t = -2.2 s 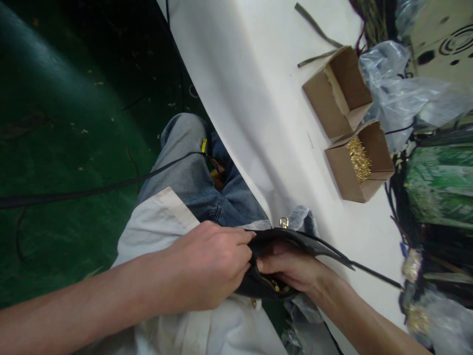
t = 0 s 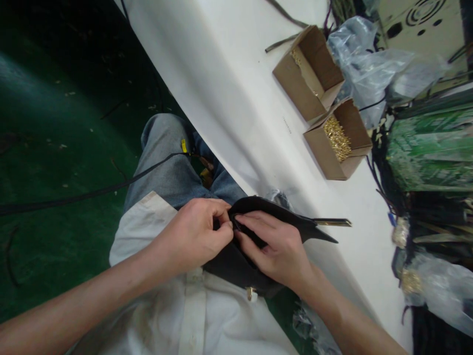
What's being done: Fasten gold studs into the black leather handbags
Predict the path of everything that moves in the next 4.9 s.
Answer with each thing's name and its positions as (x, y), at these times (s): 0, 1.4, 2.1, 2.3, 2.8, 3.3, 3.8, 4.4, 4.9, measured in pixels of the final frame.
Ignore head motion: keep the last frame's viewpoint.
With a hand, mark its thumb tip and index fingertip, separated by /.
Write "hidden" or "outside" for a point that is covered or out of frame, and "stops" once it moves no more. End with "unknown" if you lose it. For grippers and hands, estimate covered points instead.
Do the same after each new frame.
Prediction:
black leather handbag: (251, 251) (262, 236) (256, 227) (256, 227) (249, 227) (246, 232) (237, 233) (241, 232) (243, 233)
left hand: (225, 225)/(225, 239) (212, 232)/(210, 244) (227, 253)/(233, 258) (224, 258)/(233, 254) (220, 259)/(231, 253) (219, 263)/(228, 264) (213, 266)/(226, 261) (208, 244)/(221, 255) (212, 231)/(219, 245)
right hand: (240, 232)/(230, 222) (230, 228)/(219, 221) (239, 238)/(234, 233) (238, 241)/(235, 237) (233, 241)/(233, 236) (243, 250)/(239, 234) (236, 250)/(233, 249) (237, 243)/(227, 236) (230, 233)/(224, 223)

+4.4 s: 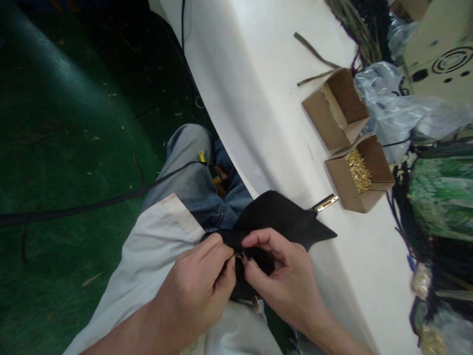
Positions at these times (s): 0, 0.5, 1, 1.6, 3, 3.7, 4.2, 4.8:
black leather handbag: (259, 248) (260, 250) (257, 252) (246, 262) (246, 268) (252, 267) (250, 255) (256, 260)
left hand: (226, 255)/(238, 268) (230, 242)/(235, 258) (230, 247)/(232, 258) (230, 239)/(230, 241) (231, 234)/(227, 235) (233, 237)/(230, 239) (231, 247)/(238, 216) (235, 273)/(251, 251)
right hand: (252, 258)/(244, 249) (245, 247)/(240, 236) (250, 250)/(242, 238) (243, 245)/(240, 234) (238, 239)/(236, 226) (240, 239)/(238, 227) (246, 240)/(243, 227) (250, 254)/(241, 237)

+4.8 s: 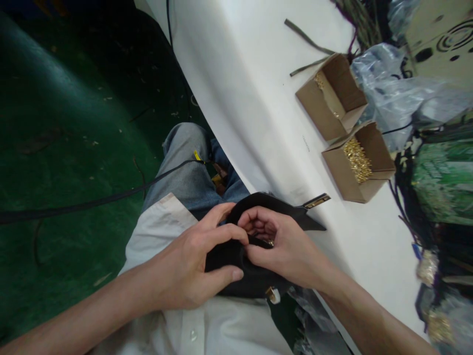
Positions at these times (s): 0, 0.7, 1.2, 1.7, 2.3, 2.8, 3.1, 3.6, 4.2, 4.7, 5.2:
black leather handbag: (253, 254) (254, 249) (248, 249) (255, 257) (265, 263) (267, 265) (270, 264) (261, 253) (253, 300) (233, 289) (219, 297)
left hand: (232, 268)/(247, 246) (238, 246)/(236, 243) (224, 276)/(233, 222) (211, 256)/(248, 244) (233, 224)/(230, 217) (217, 228)/(230, 239) (222, 242)/(233, 229) (225, 214)/(228, 198) (242, 178)/(247, 198) (244, 200)/(246, 217) (251, 215)/(243, 229)
right hand: (247, 249)/(237, 233) (238, 248)/(233, 233) (242, 239)/(234, 226) (237, 244)/(235, 236) (237, 220)/(231, 219) (232, 231)/(228, 226) (234, 227)/(231, 224) (246, 205)/(243, 199) (296, 249)/(284, 187) (280, 240)/(272, 240) (270, 254)/(265, 249)

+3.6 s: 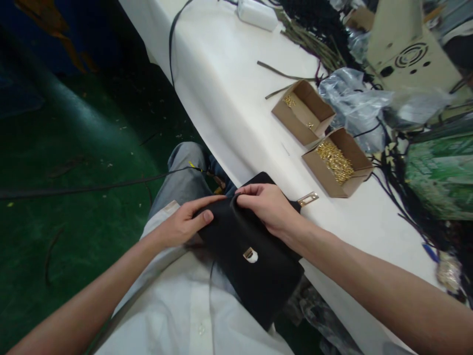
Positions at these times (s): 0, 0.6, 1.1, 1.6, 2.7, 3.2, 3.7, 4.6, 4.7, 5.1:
black leather handbag: (253, 247) (244, 286) (231, 288) (219, 297) (211, 286) (214, 282) (210, 273) (211, 265) stops
left hand: (218, 211)/(224, 202) (230, 179)/(240, 200) (239, 203)/(242, 220) (247, 218)/(241, 232) (241, 265)/(235, 268) (248, 276)/(247, 269) (236, 267)/(240, 271) (249, 263)/(251, 262) (252, 265)/(253, 263) (255, 269)/(254, 271)
right hand: (237, 204)/(235, 200) (268, 226)/(263, 183) (272, 236)/(264, 236) (264, 251)/(260, 247) (253, 265)/(253, 259) (256, 270)/(252, 260) (264, 267)/(265, 275) (261, 257)/(263, 269) stops

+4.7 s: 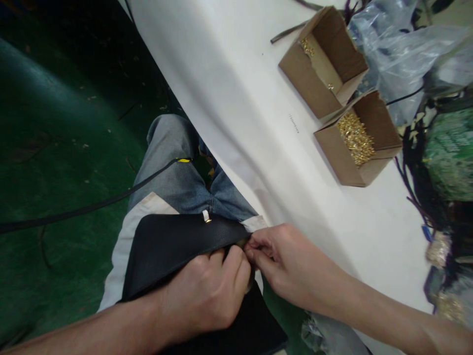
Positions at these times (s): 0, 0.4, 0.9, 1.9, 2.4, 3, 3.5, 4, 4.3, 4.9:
black leather handbag: (196, 271) (197, 274) (200, 274) (203, 272) (209, 276) (204, 284) (216, 277) (214, 271) (217, 259) (208, 275)
left hand: (243, 273)/(245, 266) (246, 280)/(246, 274) (234, 273)/(244, 284) (249, 286)/(245, 286) (250, 256)/(246, 272) (217, 212)/(221, 216) (225, 230)/(224, 217) (222, 210)/(225, 209) (239, 208)/(242, 212) (232, 200)/(235, 193)
right hand: (254, 257)/(257, 273) (252, 257)/(255, 272) (263, 282)/(259, 286) (260, 283)/(261, 291) (260, 264)/(254, 263) (236, 208)/(231, 210) (212, 195)/(217, 189) (226, 220)/(228, 226) (229, 202)/(237, 213) (227, 203)/(226, 207)

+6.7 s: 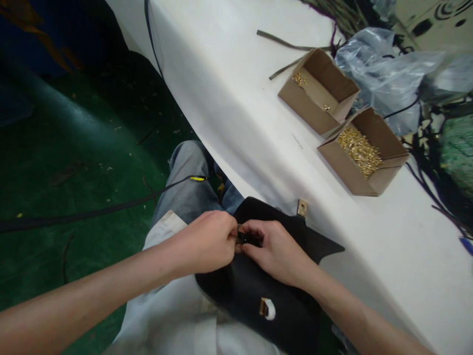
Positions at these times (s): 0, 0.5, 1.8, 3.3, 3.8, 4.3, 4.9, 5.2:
black leather handbag: (262, 281) (277, 294) (293, 307) (295, 326) (290, 331) (288, 329) (284, 318) (283, 311)
left hand: (229, 243)/(230, 253) (244, 253)/(246, 245) (253, 268)/(262, 266) (252, 278)/(260, 270) (252, 280)/(258, 269) (252, 280)/(256, 270) (251, 251)/(267, 243) (263, 279)/(275, 249)
right hand: (240, 250)/(236, 247) (251, 261)/(251, 263) (262, 275)/(260, 273) (259, 289)/(254, 279) (261, 289)/(255, 272) (262, 290)/(254, 269) (270, 277)/(271, 261) (273, 272)/(282, 258)

